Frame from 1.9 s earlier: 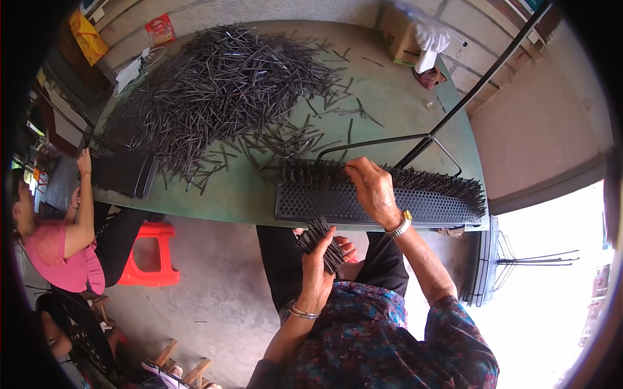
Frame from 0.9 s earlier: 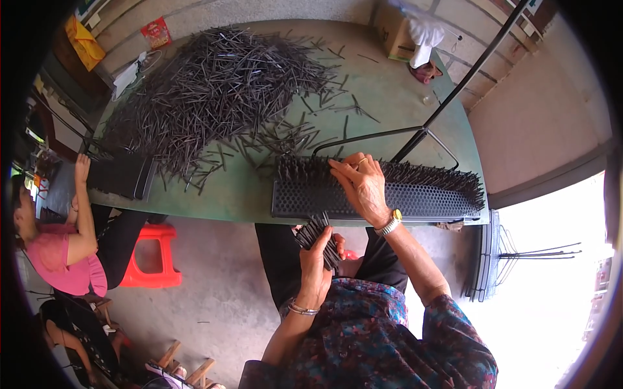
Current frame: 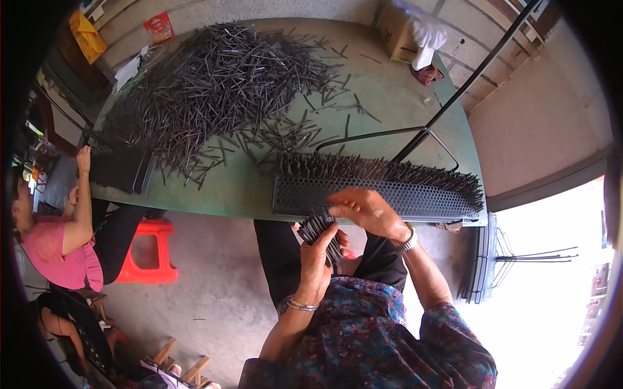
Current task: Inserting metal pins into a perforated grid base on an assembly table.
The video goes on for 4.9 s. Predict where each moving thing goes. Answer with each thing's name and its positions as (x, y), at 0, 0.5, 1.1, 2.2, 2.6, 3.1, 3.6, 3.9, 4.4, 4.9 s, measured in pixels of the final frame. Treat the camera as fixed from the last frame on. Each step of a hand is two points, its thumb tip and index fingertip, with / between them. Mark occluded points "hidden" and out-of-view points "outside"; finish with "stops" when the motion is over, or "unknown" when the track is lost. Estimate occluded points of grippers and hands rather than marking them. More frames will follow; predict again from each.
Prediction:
bundle of dark metal pins: (320, 234) (325, 234) (329, 237) (323, 238) (327, 237) (334, 238) (334, 235) (342, 235) stops
left hand: (334, 226)/(335, 227) (338, 226)/(341, 224) (338, 224)/(344, 223) (336, 227)/(338, 230) (341, 227)/(343, 228) (351, 231)/(354, 228) (347, 221)/(350, 221) (352, 223)/(356, 223) stops
right hand: (335, 208)/(334, 198) (343, 210)/(341, 207) (364, 169)/(365, 166) (351, 174)/(351, 166) (350, 209)/(348, 197) (352, 217)/(348, 216) (377, 180)/(375, 176) (373, 165)/(372, 163) stops

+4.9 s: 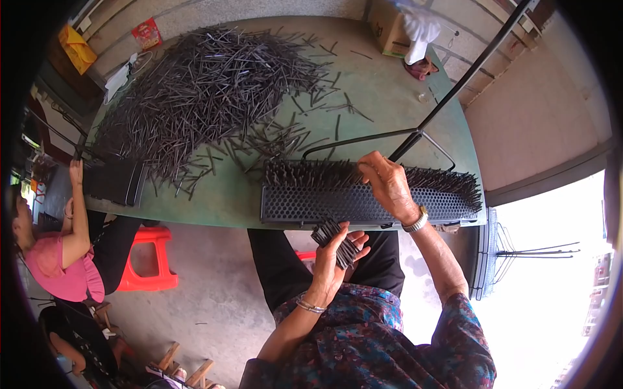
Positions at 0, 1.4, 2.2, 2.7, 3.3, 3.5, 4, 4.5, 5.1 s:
left hand: (343, 230)/(348, 224) (345, 232)/(347, 239) (346, 233)/(348, 234) (348, 228)/(352, 231) (350, 231)/(353, 233) (354, 230)/(357, 233) (350, 230)/(355, 228) (350, 232)/(356, 234) (350, 233)/(355, 235)
right hand: (365, 168)/(364, 165) (355, 181)/(354, 174) (348, 216)/(348, 204) (372, 174)/(374, 169) (364, 203)/(363, 191) (361, 218)/(359, 213) (375, 172)/(379, 168) (370, 178)/(373, 173) (362, 212)/(361, 205)

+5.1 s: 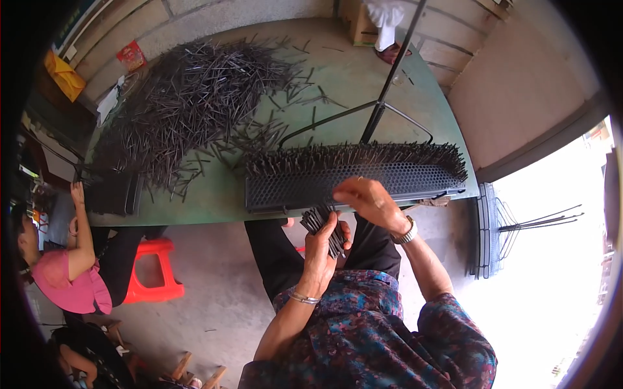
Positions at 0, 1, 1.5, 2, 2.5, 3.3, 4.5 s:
bundle of dark metal pins: (323, 229) (328, 221) (329, 222) (330, 219) (330, 221) (329, 219) (333, 216)
left hand: (333, 213)/(340, 215) (340, 206)/(345, 212) (344, 211)/(346, 213) (347, 207)/(350, 211) stops
right hand: (343, 191)/(342, 185) (345, 162)/(348, 157) (348, 163)/(348, 156) (354, 173)/(354, 161) (349, 157)/(354, 154) (351, 187)/(353, 182) (358, 159)/(359, 156)

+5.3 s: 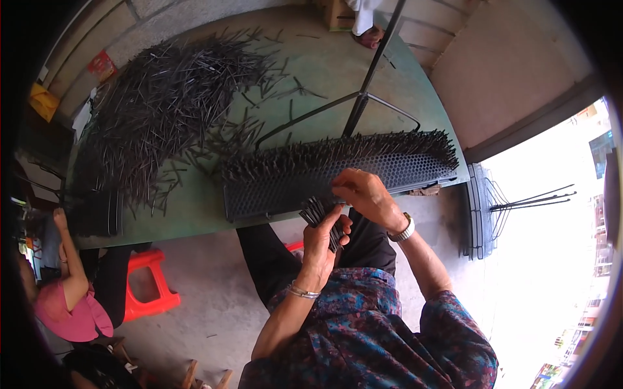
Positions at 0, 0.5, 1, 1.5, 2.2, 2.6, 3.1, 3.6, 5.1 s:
left hand: (338, 207)/(341, 210) (333, 209)/(336, 213) (332, 206)/(335, 211) (335, 209)/(338, 213) (343, 210)/(345, 208) (342, 212)/(345, 214) (348, 216)/(350, 216) (339, 207)/(343, 209) (331, 209)/(338, 208)
right hand: (339, 188)/(338, 182) (356, 146)/(357, 142) (338, 162)/(339, 159) (344, 161)/(350, 155) (346, 192)/(342, 190) (349, 192)/(345, 191) (353, 197)/(349, 197) (370, 151)/(369, 146) (350, 158)/(349, 149)

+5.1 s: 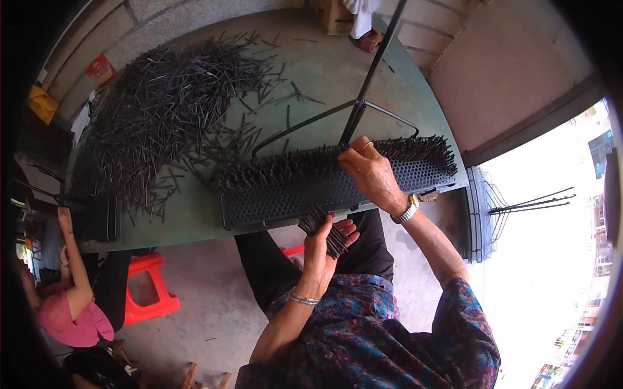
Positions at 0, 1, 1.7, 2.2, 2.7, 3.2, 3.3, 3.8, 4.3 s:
bundle of dark metal pins: (323, 231) (322, 231) (320, 230) (324, 226) (324, 226) (329, 226) (331, 227) (326, 225) (334, 223)
left hand: (328, 217)/(335, 215) (331, 217)/(337, 218) (331, 218)/(337, 221) (333, 214)/(339, 212) (333, 216)/(339, 214) (344, 217)/(348, 216) (346, 218)/(350, 217) (336, 215)/(342, 214) (349, 216)/(352, 216)
right hand: (346, 165)/(346, 156) (350, 163)/(346, 153) (348, 175)/(347, 159) (373, 163)/(375, 160) (367, 160)/(369, 153) (345, 204)/(344, 197) (349, 202)/(349, 197) (375, 158)/(375, 152) (359, 193)/(360, 185)

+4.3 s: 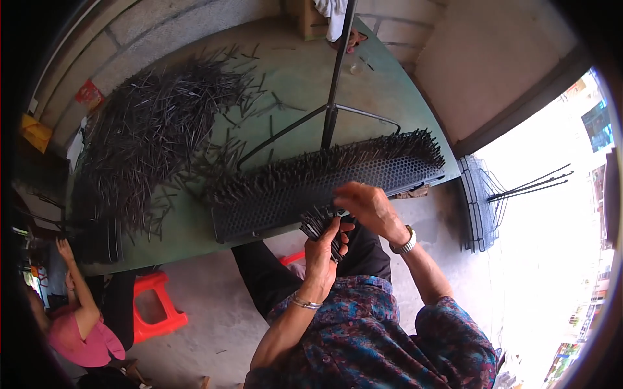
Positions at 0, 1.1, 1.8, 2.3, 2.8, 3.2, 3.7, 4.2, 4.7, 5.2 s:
single dark metal pin: hidden hidden (347, 214) (358, 197) (359, 163) (359, 162) hidden hidden hidden hidden
right hand: (343, 196)/(343, 188) (354, 167)/(356, 162) (346, 204)/(347, 203) (363, 179)/(364, 178) (365, 154)/(367, 148) (365, 155)/(364, 149) (365, 162)/(364, 155) (368, 159)/(368, 154) (363, 161)/(364, 156) (359, 163)/(358, 156)

